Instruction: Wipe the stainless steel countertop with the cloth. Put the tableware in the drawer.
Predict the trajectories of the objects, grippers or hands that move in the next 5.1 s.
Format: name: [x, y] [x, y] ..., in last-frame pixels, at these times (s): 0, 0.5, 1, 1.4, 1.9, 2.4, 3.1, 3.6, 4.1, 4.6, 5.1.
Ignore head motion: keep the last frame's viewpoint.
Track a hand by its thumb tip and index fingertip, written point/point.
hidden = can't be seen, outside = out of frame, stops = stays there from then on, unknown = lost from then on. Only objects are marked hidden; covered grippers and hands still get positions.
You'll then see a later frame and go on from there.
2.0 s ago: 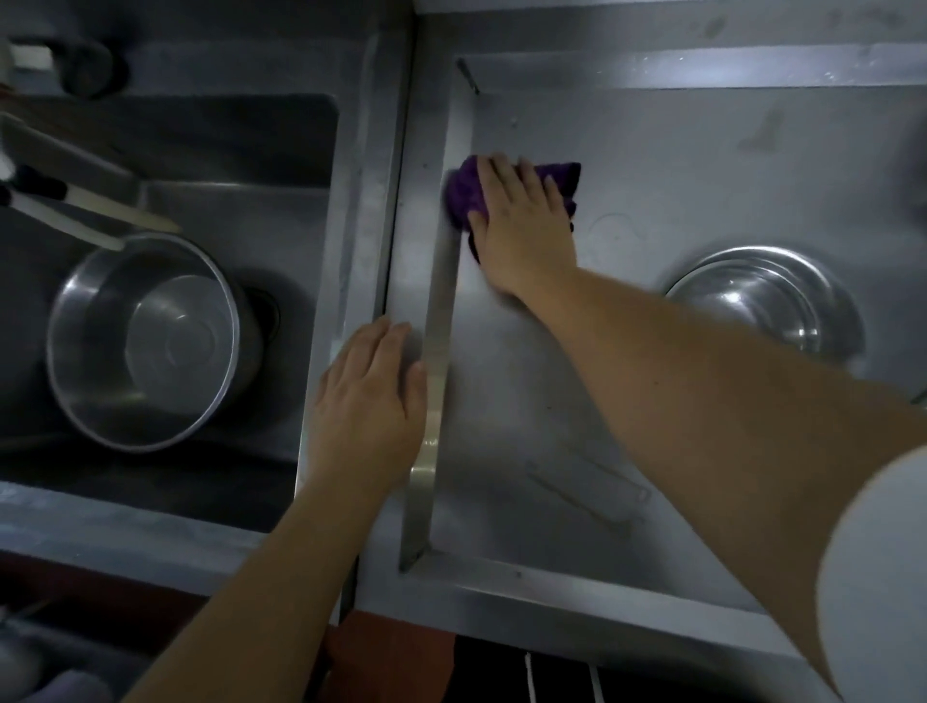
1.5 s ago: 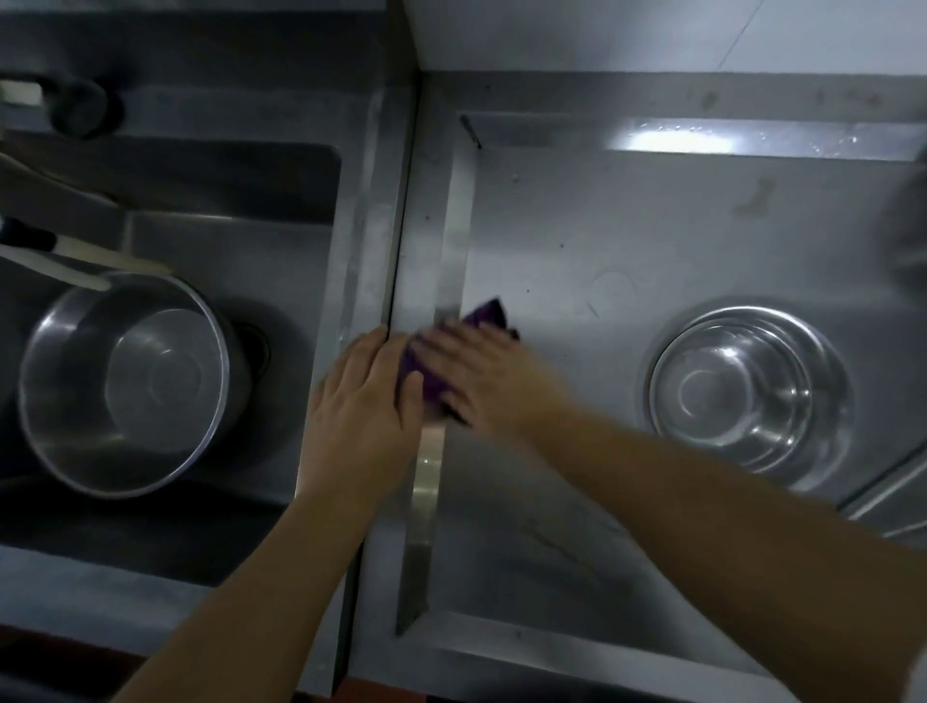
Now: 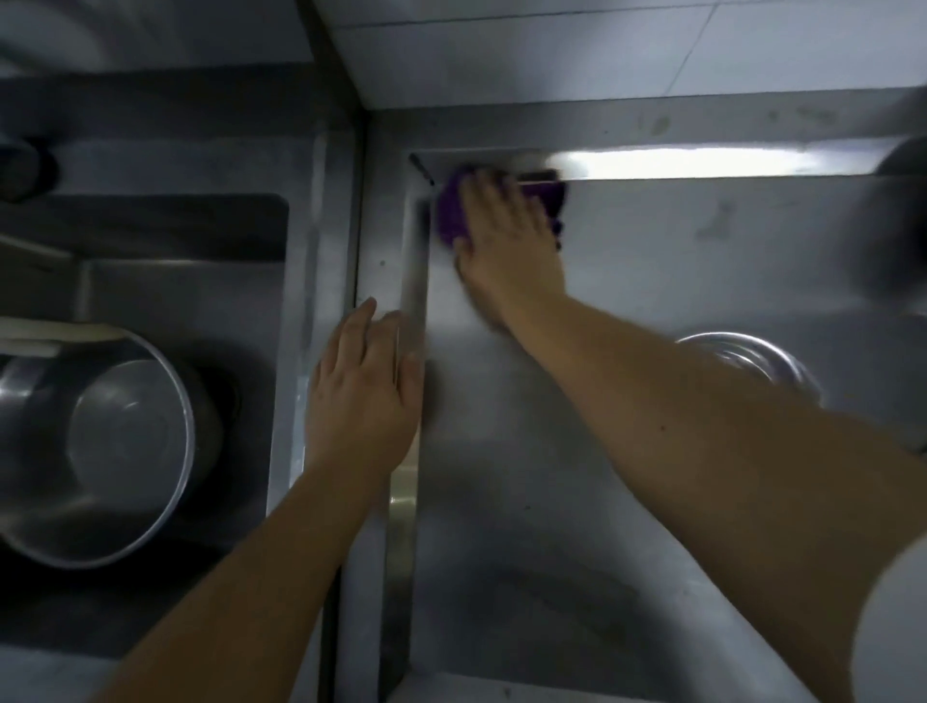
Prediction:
purple cleaning cloth: [498, 210] [595, 195] [483, 483] [566, 374] [533, 617] [612, 686] outside outside hidden hidden hidden
left hand: [406, 355]/[394, 320] [398, 359]/[382, 322] [387, 401]/[369, 355] [393, 484]/[381, 432] [417, 596]/[407, 535] outside outside unknown
right hand: [463, 236]/[476, 174] [554, 206]/[586, 147] [471, 550]/[444, 490] [531, 410]/[543, 351] outside/[502, 621] outside outside unknown

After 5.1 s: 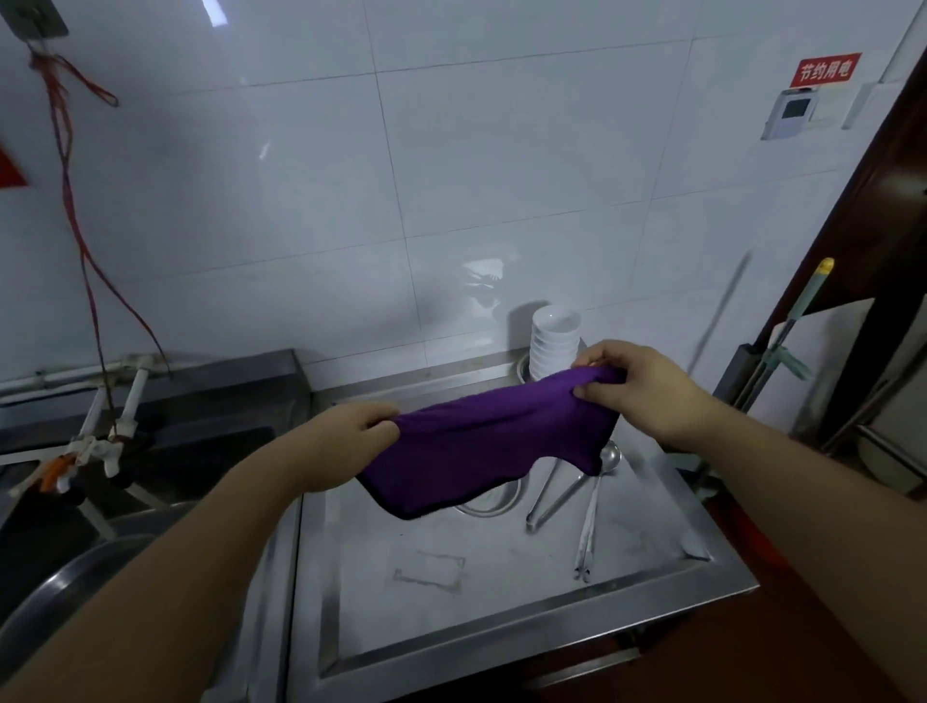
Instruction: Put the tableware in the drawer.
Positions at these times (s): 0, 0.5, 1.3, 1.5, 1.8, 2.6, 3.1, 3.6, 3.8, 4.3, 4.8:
purple cleaning cloth: [488, 439] [551, 462] [659, 563] [676, 625] [654, 619] [632, 617] [634, 601] stops
left hand: [402, 426]/[399, 448] [456, 453]/[457, 451] [591, 563]/[599, 557] [605, 613]/[609, 605] [588, 614]/[594, 607] [564, 594]/[560, 592] [579, 582]/[563, 569] [569, 537]/[556, 524] [556, 522]/[547, 509] [533, 506]/[529, 503] [545, 502]/[536, 490]
right hand: [577, 393]/[576, 378] [643, 420]/[637, 412] [745, 518]/[737, 509] [756, 571]/[745, 561] [736, 582]/[720, 574] [706, 558]/[694, 559] [698, 537]/[688, 535] [657, 511]/[656, 513] [629, 503]/[632, 506] [585, 502]/[599, 508] [594, 501]/[597, 506]

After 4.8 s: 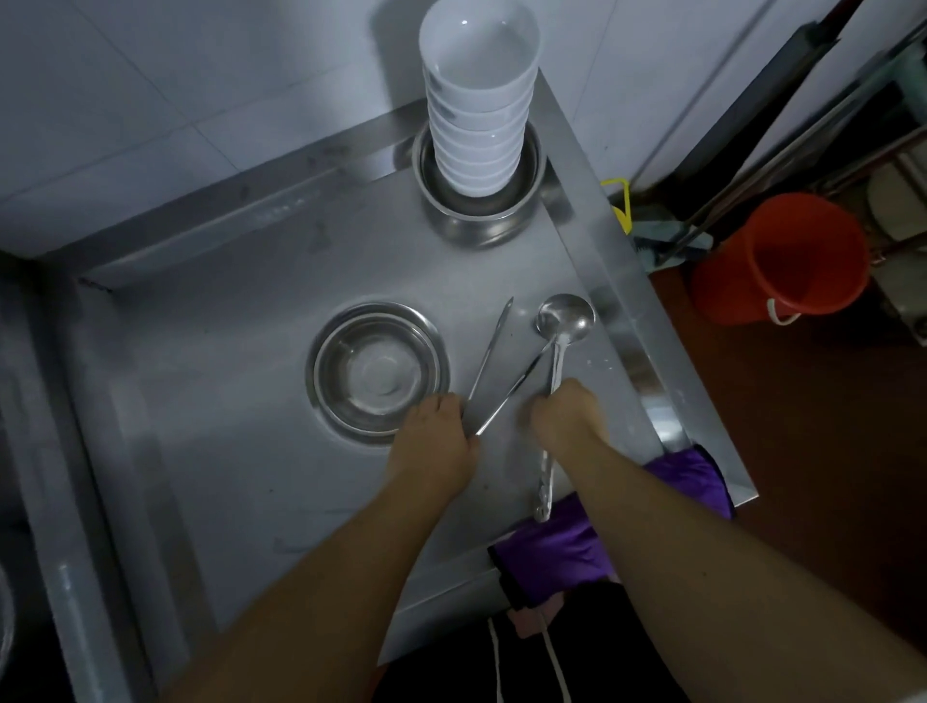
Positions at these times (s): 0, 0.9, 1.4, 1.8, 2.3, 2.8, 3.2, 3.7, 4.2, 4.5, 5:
steel serving tongs: [497, 377] [472, 384] [413, 461] outside outside hidden hidden hidden hidden hidden hidden
steel ladle: [556, 380] [581, 391] [572, 395] [516, 507] outside hidden hidden hidden hidden hidden hidden
left hand: [474, 433]/[459, 407] [448, 452]/[433, 433] [442, 542]/[415, 542] outside outside unknown
right hand: [548, 402]/[551, 402] [586, 400]/[583, 409] [588, 408]/[595, 424] [534, 496]/[568, 526] outside outside unknown

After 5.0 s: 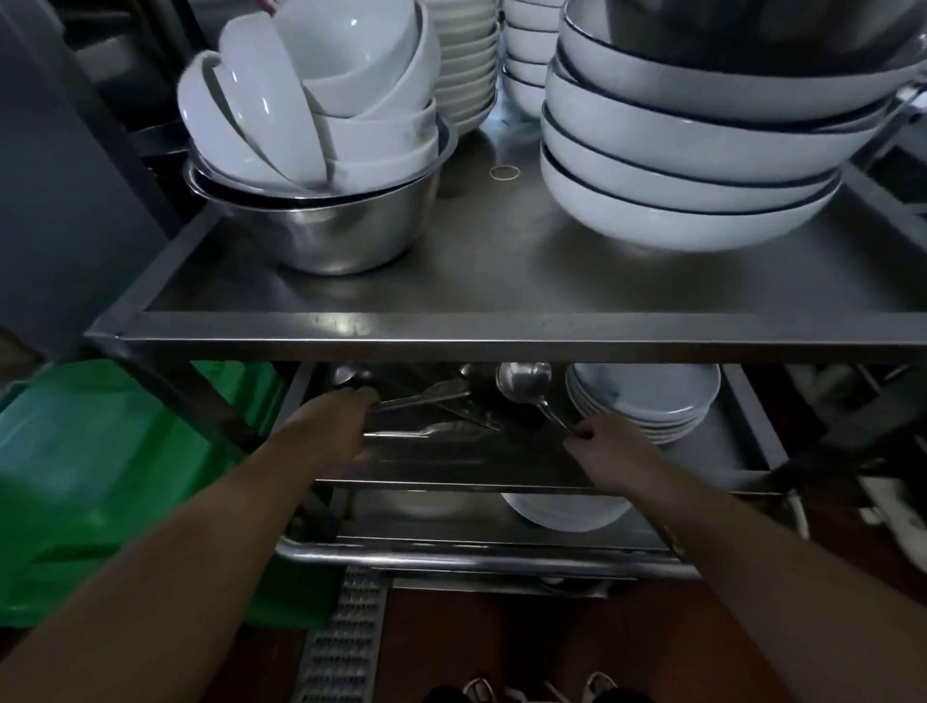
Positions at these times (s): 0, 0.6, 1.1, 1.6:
steel serving tongs: [410, 416] [405, 430] [380, 432] [374, 431]
steel ladle: [561, 422] [540, 426] [479, 430] [480, 429]
left hand: [366, 440]/[373, 409] [353, 434]/[370, 413] [350, 445]/[355, 402] [351, 453]/[359, 413]
right hand: [566, 442]/[583, 463] [549, 443]/[559, 454] [496, 440]/[498, 444] [499, 436]/[499, 439]

